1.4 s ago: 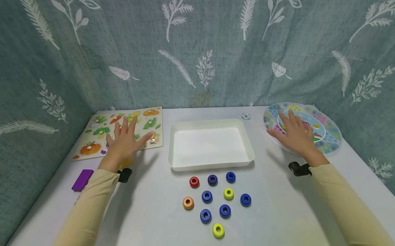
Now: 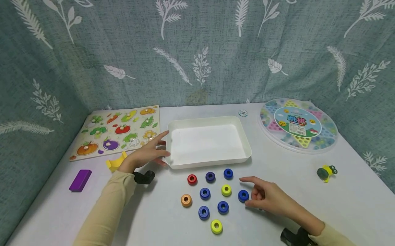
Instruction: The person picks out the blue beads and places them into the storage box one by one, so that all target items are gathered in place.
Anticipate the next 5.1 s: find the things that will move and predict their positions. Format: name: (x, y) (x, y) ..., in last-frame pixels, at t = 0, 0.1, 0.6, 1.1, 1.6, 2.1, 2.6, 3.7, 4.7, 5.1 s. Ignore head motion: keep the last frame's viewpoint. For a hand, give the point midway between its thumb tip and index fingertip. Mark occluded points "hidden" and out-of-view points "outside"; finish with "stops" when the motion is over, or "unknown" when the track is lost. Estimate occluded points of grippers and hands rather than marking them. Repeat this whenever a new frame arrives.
blue ring bead: (243, 196) (243, 196) (243, 195) (239, 160) (217, 126) (201, 126) (199, 132) stops
blue ring bead: (228, 174) (228, 174) (228, 174) (228, 174) (228, 174) (228, 174) (228, 174) (228, 174) (228, 174) (224, 153)
right hand: (236, 191) (235, 191) (234, 195) (232, 162) (210, 128) (194, 128) (191, 132) (212, 148) (220, 176) (217, 154)

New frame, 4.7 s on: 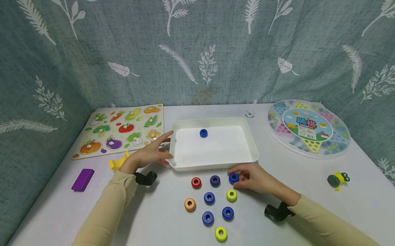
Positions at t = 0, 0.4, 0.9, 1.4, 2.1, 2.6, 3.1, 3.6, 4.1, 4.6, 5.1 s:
blue ring bead: (234, 178) (231, 156) (219, 119) (217, 127) (218, 131) stops
blue ring bead: (228, 213) (228, 213) (228, 213) (228, 213) (228, 213) (228, 213) (228, 213) (228, 213) (227, 213) (226, 209) (226, 143)
right hand: (225, 179) (223, 158) (211, 122) (210, 128) (211, 132) (212, 133) (223, 189) (224, 207) (220, 213) (220, 209) (220, 145)

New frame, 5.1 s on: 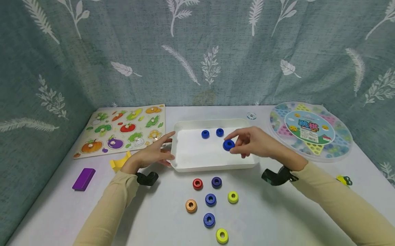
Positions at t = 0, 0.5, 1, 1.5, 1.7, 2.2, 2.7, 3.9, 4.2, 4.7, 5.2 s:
blue ring bead: (229, 145) (229, 126) (231, 133) stops
blue ring bead: (211, 200) (211, 200) (211, 200) (211, 200) (211, 200) (211, 200) (211, 200) (207, 165) (202, 139) (194, 138) (194, 145)
right hand: (223, 146) (223, 128) (225, 134) (225, 135) (225, 132) (212, 155) (205, 192) (202, 165) (197, 140) (190, 138) (189, 145)

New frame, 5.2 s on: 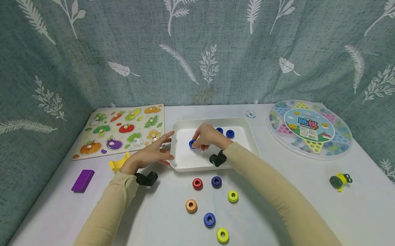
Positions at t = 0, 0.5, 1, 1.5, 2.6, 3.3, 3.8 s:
blue ring bead: (209, 220) (209, 220) (209, 220) (209, 220) (209, 211) (214, 124) (215, 134)
right hand: (188, 145) (188, 145) (188, 147) (208, 204) (203, 211) (209, 125) (210, 134)

